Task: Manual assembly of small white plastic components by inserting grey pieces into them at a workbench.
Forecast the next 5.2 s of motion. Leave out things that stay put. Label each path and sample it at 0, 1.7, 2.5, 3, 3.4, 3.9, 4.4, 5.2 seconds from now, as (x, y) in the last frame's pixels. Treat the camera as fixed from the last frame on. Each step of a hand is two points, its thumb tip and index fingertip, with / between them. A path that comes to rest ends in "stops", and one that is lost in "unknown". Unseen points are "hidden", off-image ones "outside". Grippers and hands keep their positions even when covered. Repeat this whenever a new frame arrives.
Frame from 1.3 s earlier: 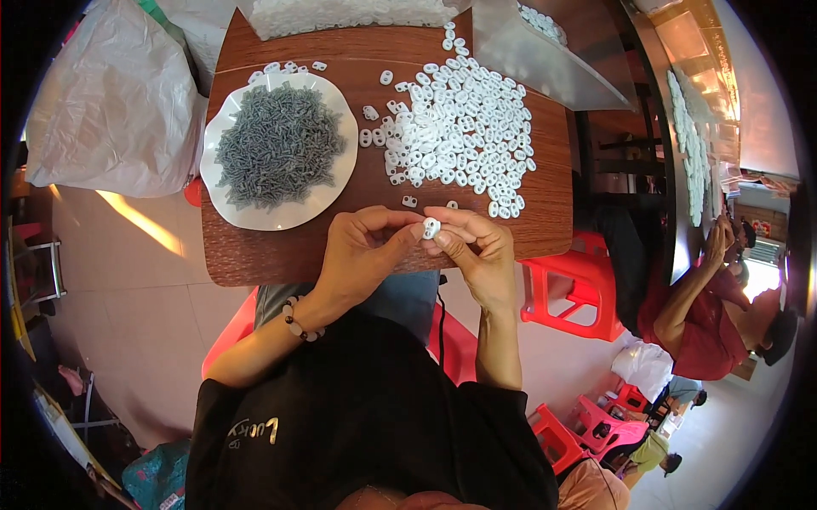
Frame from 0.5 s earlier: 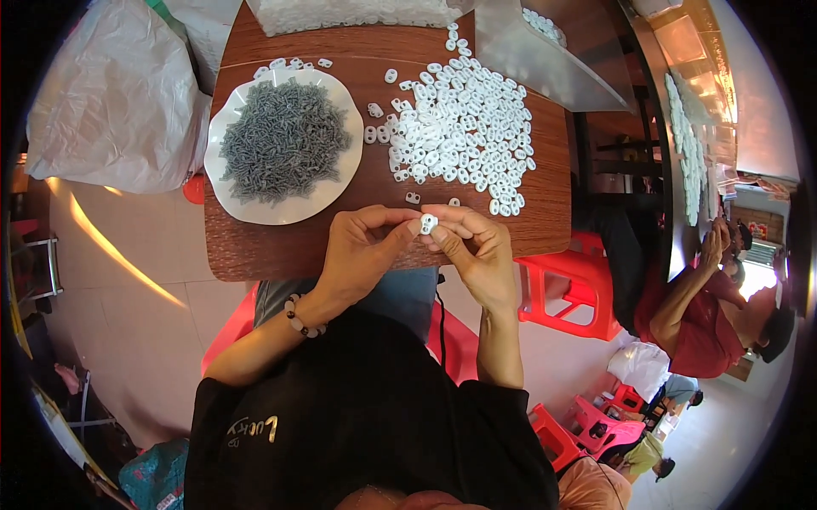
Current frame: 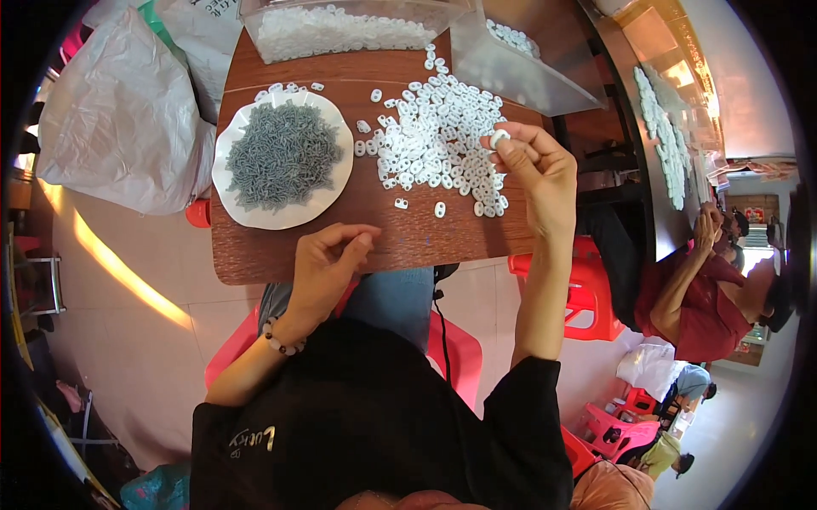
white plastic cord lock: (499, 138) (432, 255) (427, 242) (428, 241) (427, 232) (424, 239) (425, 246) (426, 246)
left hand: (369, 239)/(378, 235) (423, 256)/(428, 247) (417, 253)/(423, 233) (423, 255)/(425, 235) (420, 248)/(420, 227) (419, 250)/(422, 235) (407, 245)/(420, 244) (409, 243)/(421, 242)
right hand: (499, 144)/(494, 132) (436, 254)/(436, 249) (440, 243)/(427, 235) (441, 238)/(427, 234) (436, 240)/(424, 230) (436, 240)/(429, 238) (437, 246)/(437, 245) (435, 243)/(437, 248)

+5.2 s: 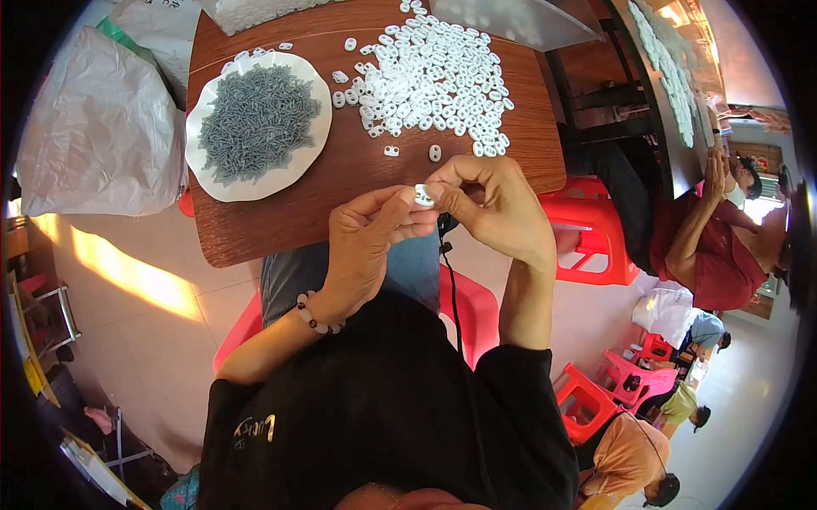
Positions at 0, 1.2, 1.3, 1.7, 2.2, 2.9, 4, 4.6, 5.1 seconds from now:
white plastic cord lock: (424, 195) (461, 159) (460, 159) (454, 159) (442, 148) outside hidden hidden hidden
translucent plastic insert: hidden hidden hidden hidden hidden hidden hidden (417, 144) (416, 165)
left hand: (404, 194)/(418, 192) (447, 161)/(454, 154) (446, 161)/(452, 153) (440, 163)/(445, 157) (427, 149)/(435, 146) (370, 180)/(381, 188) (373, 176)/(385, 185) (408, 142)/(412, 146) (406, 161)/(417, 168)
right hand: (434, 190)/(436, 197) (460, 172)/(463, 147) (460, 172)/(462, 147) (452, 173)/(454, 149) (446, 163)/(447, 140) outside (424, 90)/(418, 83) (426, 155)/(423, 135) (417, 174)/(420, 154)

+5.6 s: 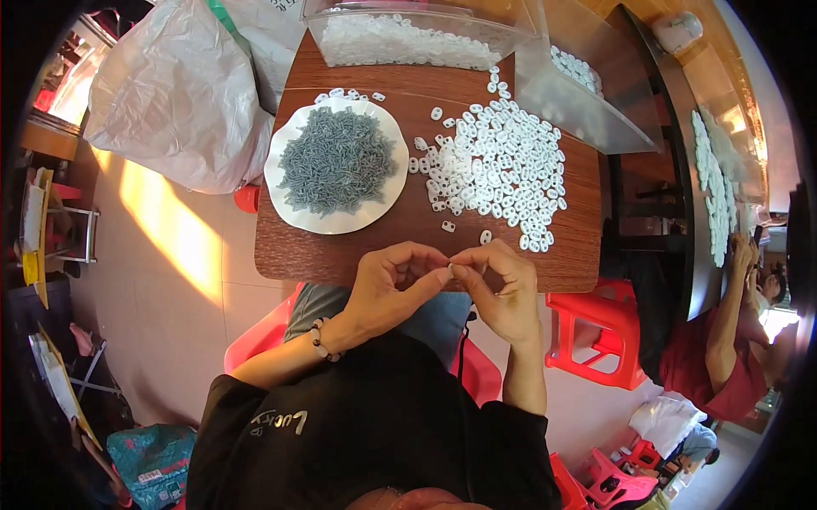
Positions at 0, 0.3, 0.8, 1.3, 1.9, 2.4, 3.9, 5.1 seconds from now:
translucent plastic insert: (449, 266) (442, 274) (441, 259) (454, 254) (447, 239) (445, 240) (450, 258) (447, 261)
small grey springs: hidden hidden hidden hidden (335, 169) (428, 233) (442, 255) (442, 258)
left hand: (443, 270)/(448, 266) (437, 276)/(439, 274) (435, 262)/(439, 264) (337, 192)/(333, 173) (333, 174)/(336, 172) (421, 233)/(417, 244) (437, 253)/(429, 261) (435, 258)/(427, 264)
right hand: (461, 268)/(462, 261) (450, 273)/(446, 264) (447, 260)/(447, 260) (462, 253)/(460, 256) (455, 238)/(452, 242) (454, 237)/(450, 240) (458, 256)/(459, 262) (456, 259)/(454, 264)

